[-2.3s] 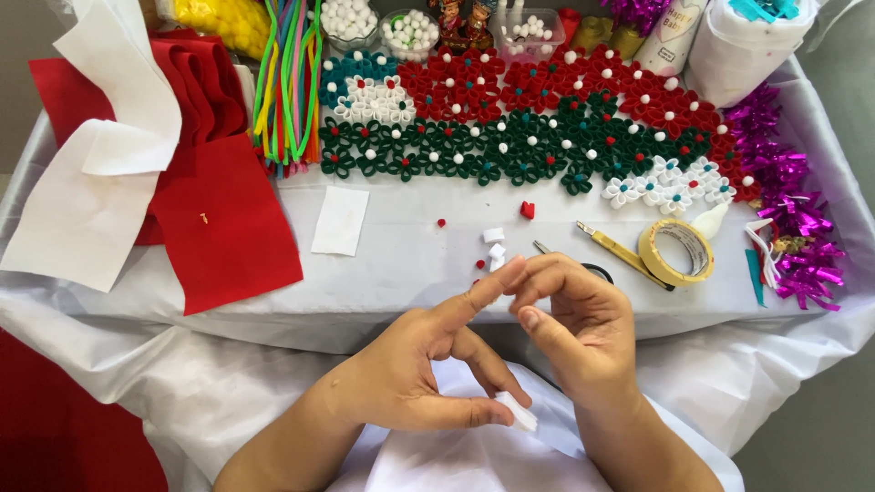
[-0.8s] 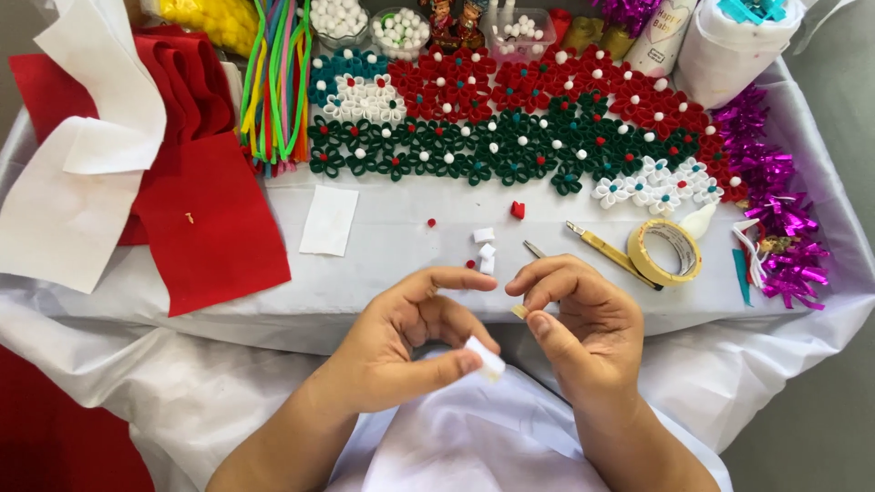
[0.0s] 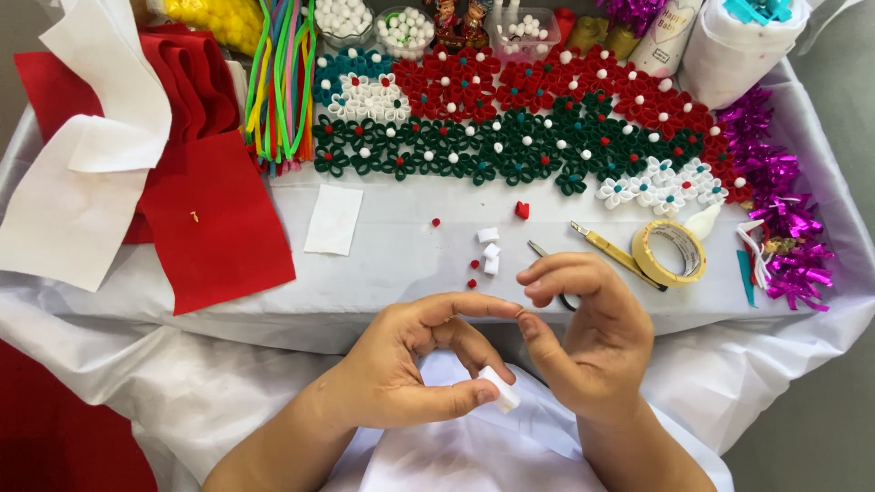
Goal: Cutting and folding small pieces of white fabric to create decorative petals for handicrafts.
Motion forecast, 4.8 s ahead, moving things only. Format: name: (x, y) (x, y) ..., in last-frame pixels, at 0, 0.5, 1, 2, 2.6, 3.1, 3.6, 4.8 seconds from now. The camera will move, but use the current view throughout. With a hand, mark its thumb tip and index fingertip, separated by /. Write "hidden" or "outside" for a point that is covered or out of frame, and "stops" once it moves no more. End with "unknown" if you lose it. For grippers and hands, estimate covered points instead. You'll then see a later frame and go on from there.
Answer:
bundle of folded white fabric petals: (499, 390) (509, 391) (495, 372) (475, 298) (483, 302) (487, 307) (493, 317) (466, 294)
left hand: (498, 392)/(519, 311) (510, 399)/(527, 320) (489, 375)/(504, 298) (477, 313)/(436, 244) (487, 318)/(449, 248) (489, 325)/(450, 252) (497, 334)/(461, 265) (472, 315)/(438, 229)
right hand: (525, 309)/(536, 299) (542, 321)/(542, 325) (559, 308)/(553, 304) (527, 316)/(515, 311) (521, 307)/(511, 301) (527, 318)/(519, 314) (516, 321)/(526, 315) (493, 243)/(487, 238)

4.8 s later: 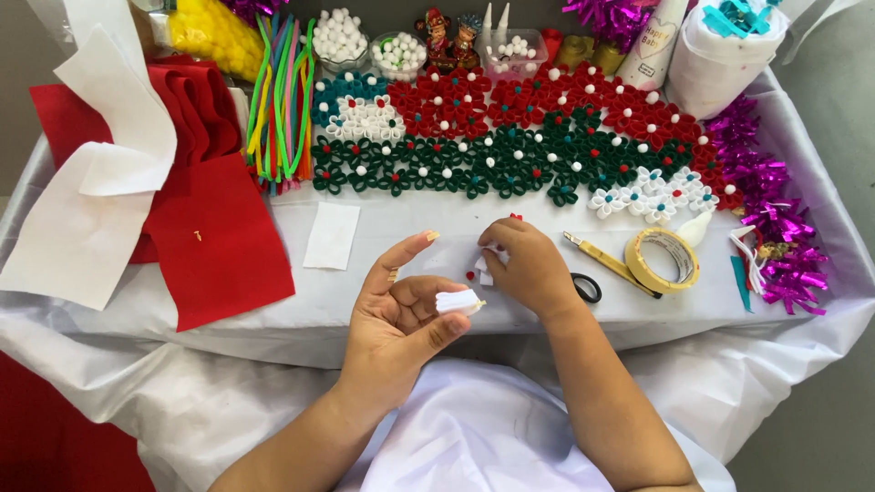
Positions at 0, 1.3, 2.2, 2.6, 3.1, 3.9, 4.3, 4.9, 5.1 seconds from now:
bundle of folded white fabric petals: (458, 301) (475, 303) (474, 309) (477, 306) (498, 301) (501, 318) (507, 328) (500, 315) (505, 322)
small folded white fabric piece: (491, 247) (518, 298) (513, 309) (516, 308) hidden hidden hidden hidden hidden
left hand: (464, 321)/(430, 239) (485, 310)/(453, 231) (492, 322)/(448, 237) (494, 316)/(437, 241) (494, 317)/(453, 260) (498, 347)/(456, 275) (487, 334)/(457, 267) (505, 352)/(436, 222) (491, 343)/(433, 224)
right hand: (488, 253)/(482, 248) (516, 311)/(530, 292) (505, 321)/(529, 305) (512, 319)/(533, 299) (516, 314)/(546, 313) (516, 334)/(574, 324) (517, 337)/(562, 303) (509, 330)/(552, 301) (514, 335)/(566, 302)

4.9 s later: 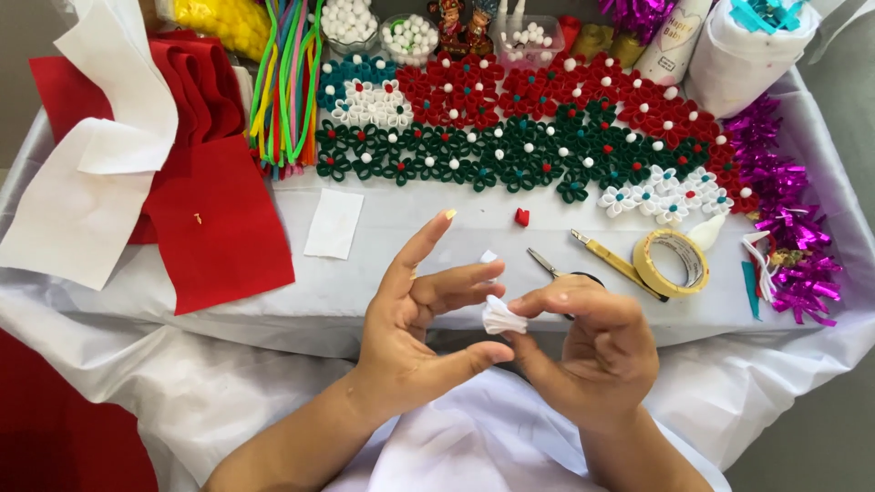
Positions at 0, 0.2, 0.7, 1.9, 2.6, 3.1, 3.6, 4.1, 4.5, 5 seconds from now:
bundle of folded white fabric petals: (503, 317) (508, 325) (496, 325) (482, 316) (478, 314) (481, 315) (466, 303) (459, 298) (456, 296) (472, 302)
small folded white fabric piece: (489, 256) (489, 256) (489, 256) (489, 256) (489, 256) (489, 256) (489, 256) (492, 262) (496, 276) (504, 304)
left hand: (506, 356)/(441, 219) (493, 345)/(438, 220) (487, 332)/(455, 225) (475, 321)/(454, 249) (480, 317)/(457, 245) (485, 321)/(459, 247) (468, 310)/(443, 244) (460, 307)/(434, 244) (457, 304)/(433, 244) (477, 311)/(445, 248)
right hand: (511, 331)/(558, 306) (517, 338)/(572, 307) (501, 344)/(544, 283) (499, 335)/(529, 313) (507, 326)/(509, 329) (500, 323)/(511, 325) (520, 274)/(533, 267) (497, 271)/(476, 249) (524, 253)/(516, 246) (515, 315)/(522, 304)

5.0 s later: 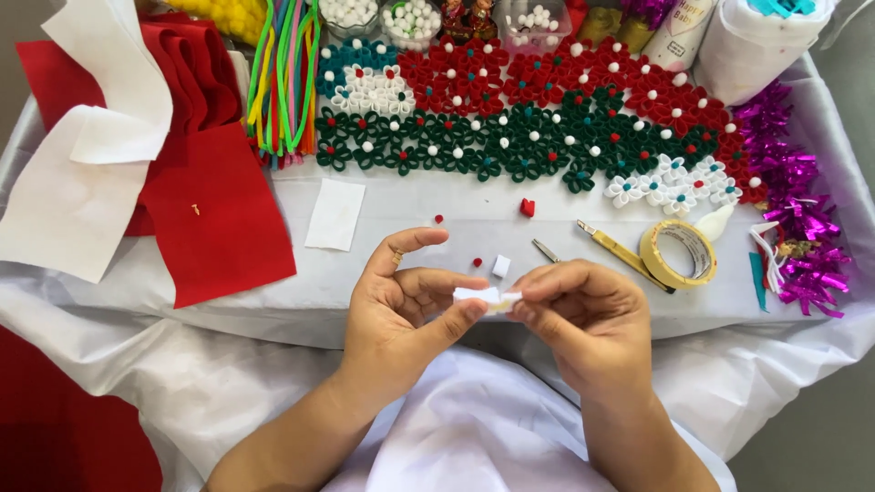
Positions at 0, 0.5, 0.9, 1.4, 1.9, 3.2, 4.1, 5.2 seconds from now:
bundle of folded white fabric petals: (476, 297) (490, 332) (487, 325) (486, 323) (489, 320) (497, 314) (523, 319) (507, 328)
small folded white fabric piece: (509, 299) (535, 300) (527, 324) (524, 327) (519, 326) hidden hidden hidden
left hand: (481, 307)/(448, 242) (482, 346)/(442, 290) (487, 342)/(443, 270) (494, 338)/(450, 250) (494, 333)/(452, 252) (506, 359)/(449, 272) (491, 357)/(429, 258) (493, 344)/(453, 274)
right hand: (520, 310)/(527, 299) (542, 310)/(555, 305) (533, 332)/(545, 329) (533, 337)/(544, 331) (521, 346)/(539, 328) (524, 349)/(544, 334) (534, 343)/(591, 328) (516, 342)/(559, 336)

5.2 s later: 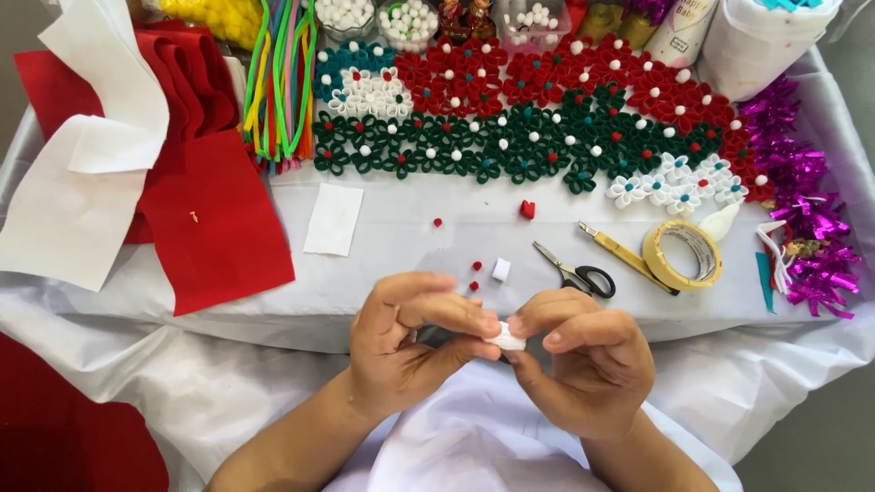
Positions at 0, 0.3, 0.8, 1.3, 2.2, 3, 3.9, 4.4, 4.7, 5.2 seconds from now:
bundle of folded white fabric petals: (505, 338) (499, 342) (495, 336) (498, 352) (499, 343) (477, 326) (470, 335) stops
black-handled scissors: (573, 275) (573, 275) (573, 275) (573, 275) (573, 275) (573, 275) (583, 259) (561, 360) (525, 367) (533, 366)
left hand: (490, 354)/(448, 284) (493, 369)/(443, 248) (503, 376)/(453, 235) (479, 369)/(452, 253) (491, 364)/(420, 274) (457, 326)/(436, 234) (446, 333)/(459, 310) (456, 340)/(446, 311) (463, 338)/(426, 291) (464, 341)/(422, 293)
right hand: (514, 351)/(557, 346) (507, 359)/(561, 346) (513, 349)/(521, 338) (517, 346)/(525, 340) (516, 346)/(516, 336) (555, 299)/(566, 276) (582, 286)/(605, 270) (550, 415)/(574, 353) (512, 418)/(550, 371) (522, 389)/(565, 370)

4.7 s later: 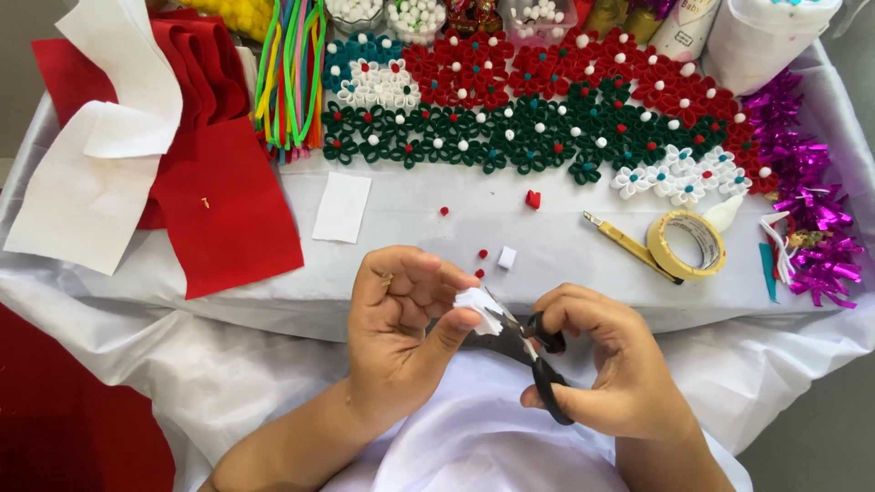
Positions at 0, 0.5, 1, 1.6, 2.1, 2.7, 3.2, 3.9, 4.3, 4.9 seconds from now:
bundle of folded white fabric petals: (479, 310) (479, 317) (482, 323) (485, 335) (489, 334) (483, 330) (485, 333) (507, 318) (511, 329) (479, 310)
black-handled scissors: (530, 347) (537, 347) (557, 350) (558, 340) (554, 336) (577, 341) (537, 342) (619, 330) (596, 321) (525, 322)
left hand: (470, 317)/(434, 271) (471, 321)/(430, 274) (475, 330)/(422, 272) (497, 348)/(431, 227) (503, 344)/(437, 216) (486, 346)/(385, 207) (484, 337)/(409, 213) (499, 321)/(445, 226) (506, 350)/(478, 226) (469, 300)/(489, 237)
right hand: (517, 399)/(554, 354) (527, 372)/(569, 353) (537, 377)/(574, 341) (581, 371)/(616, 341) (577, 366)/(613, 344) (578, 390)/(599, 336) (530, 387)/(570, 346) (516, 330)/(602, 298) (515, 350)/(607, 277) (499, 338)/(552, 320)

